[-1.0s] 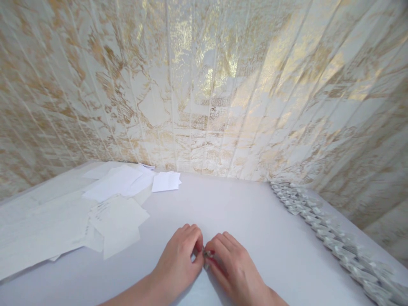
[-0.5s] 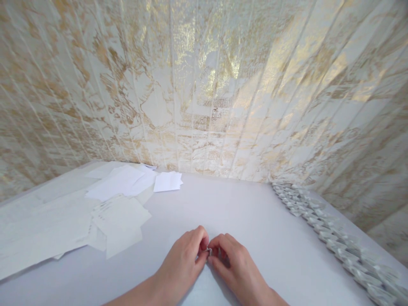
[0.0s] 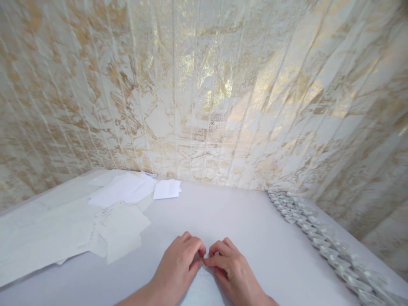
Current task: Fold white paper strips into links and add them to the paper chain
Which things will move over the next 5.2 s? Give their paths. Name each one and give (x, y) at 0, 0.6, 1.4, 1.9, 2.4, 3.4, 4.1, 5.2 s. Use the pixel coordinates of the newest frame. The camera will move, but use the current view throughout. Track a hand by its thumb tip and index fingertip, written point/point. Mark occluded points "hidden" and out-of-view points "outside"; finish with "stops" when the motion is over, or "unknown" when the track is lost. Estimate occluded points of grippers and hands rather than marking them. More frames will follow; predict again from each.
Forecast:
small folded white paper link: (204, 261) (204, 264) (205, 264) (206, 264) (211, 261) (208, 264) (211, 265) (207, 262)
left hand: (191, 262)/(203, 260) (197, 262)/(200, 267) (194, 267)/(205, 258) (196, 263)/(205, 265) (207, 263)/(208, 264) (206, 254)/(204, 263) (210, 256)/(208, 254) (211, 244)/(201, 265)
right hand: (213, 265)/(202, 272) (209, 269)/(205, 270) (213, 257)/(208, 261) (209, 273)/(209, 272) (208, 260)/(216, 272) (212, 262)/(212, 263) (214, 258)/(213, 259) (210, 263)/(209, 262)

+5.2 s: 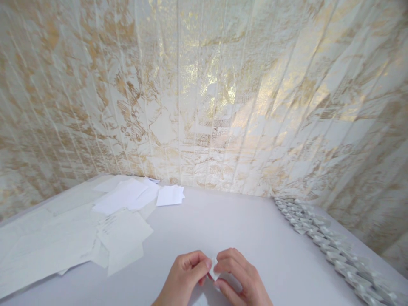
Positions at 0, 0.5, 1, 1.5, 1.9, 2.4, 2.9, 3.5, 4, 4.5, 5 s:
small folded white paper link: (212, 277) (216, 267) (214, 268) (215, 263) (214, 263) (214, 273) (215, 262) (216, 265) (216, 267) (215, 268) (214, 274)
left hand: (216, 257)/(205, 280) (221, 266)/(210, 281) (218, 267)/(210, 278) (215, 266)/(210, 277) (214, 269)/(214, 264) (211, 272)/(211, 274) (212, 257)/(211, 265) (212, 264)/(211, 263) (214, 262)/(214, 279) (208, 265)/(216, 261) (206, 277)/(216, 262)
right hand: (215, 279)/(214, 277) (220, 265)/(220, 270) (217, 264)/(221, 279) (221, 260)/(218, 269) (216, 263)/(221, 267) (216, 271)/(214, 274) (221, 257)/(222, 265) (213, 269)/(217, 276) (215, 266)/(216, 279) (220, 264)/(218, 261) (222, 277)/(215, 261)

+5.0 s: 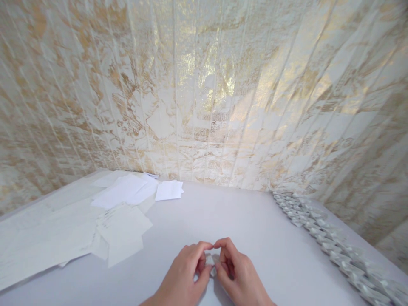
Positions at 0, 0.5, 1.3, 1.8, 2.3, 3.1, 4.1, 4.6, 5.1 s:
small folded white paper link: (212, 264) (210, 264) (210, 268) (210, 268) (210, 266) (306, 230) (302, 230) stops
off-white paper sheet: (125, 238) (125, 238) (125, 238) (125, 238) (125, 238) (125, 238) (125, 238) (123, 237) (156, 243)
left hand: (204, 267)/(214, 254) (199, 268)/(211, 256) (197, 266)/(208, 272) (197, 267)/(208, 273) (197, 268)/(211, 269) (202, 265)/(215, 256) (193, 267)/(211, 256) (120, 242)/(125, 224) (153, 245)/(154, 248)
right hand: (220, 268)/(213, 253) (222, 271)/(211, 266) (220, 269)/(212, 270) (220, 270)/(212, 270) (222, 268)/(211, 270) (309, 227)/(304, 228) (234, 278)/(229, 270) unknown

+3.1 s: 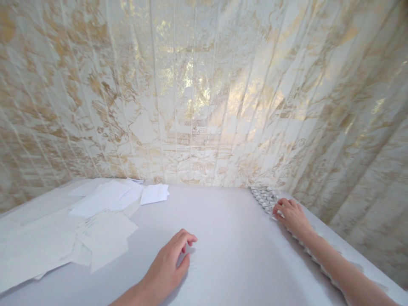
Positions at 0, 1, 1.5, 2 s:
off-white paper sheet: (110, 242) (110, 242) (106, 243) (141, 241)
left hand: (186, 256)/(197, 247) (178, 260)/(194, 247) (103, 249)/(108, 231) (139, 245)/(140, 248)
right hand: (277, 213)/(274, 215) (214, 263)/(209, 256) unknown

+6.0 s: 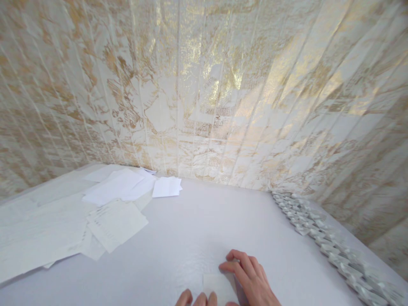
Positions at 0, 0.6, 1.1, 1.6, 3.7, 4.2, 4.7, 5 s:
off-white paper sheet: (219, 289) (216, 283) (215, 300) (217, 305) (211, 287) (212, 276) (215, 278) (215, 283)
right hand: outside/(220, 272) outside/(216, 295) (215, 302)/(211, 285) outside/(210, 289) (216, 271)/(211, 275) (221, 286)/(206, 267) (233, 293)/(211, 267) (226, 275)/(217, 290)

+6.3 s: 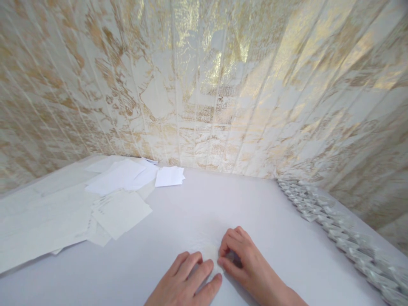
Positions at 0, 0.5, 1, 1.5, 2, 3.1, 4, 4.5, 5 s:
off-white paper sheet: (214, 263) (213, 261) (217, 260) (218, 260) (214, 261) (219, 270) (215, 257) (227, 262) (222, 270)
left hand: (214, 288)/(218, 277) (214, 285)/(218, 277) (216, 285)/(217, 277) (214, 293)/(218, 278) (207, 278)/(217, 269) (212, 258)/(214, 267) (196, 254)/(209, 260) (216, 272)/(223, 272) (221, 285)/(226, 266)
right hand: (222, 259)/(224, 264) (223, 258)/(224, 264) (230, 267)/(220, 254) (239, 261)/(223, 250) (227, 267)/(221, 264) (231, 265)/(224, 284) (224, 288)/(217, 278) (253, 264)/(229, 244) (238, 266)/(223, 260)

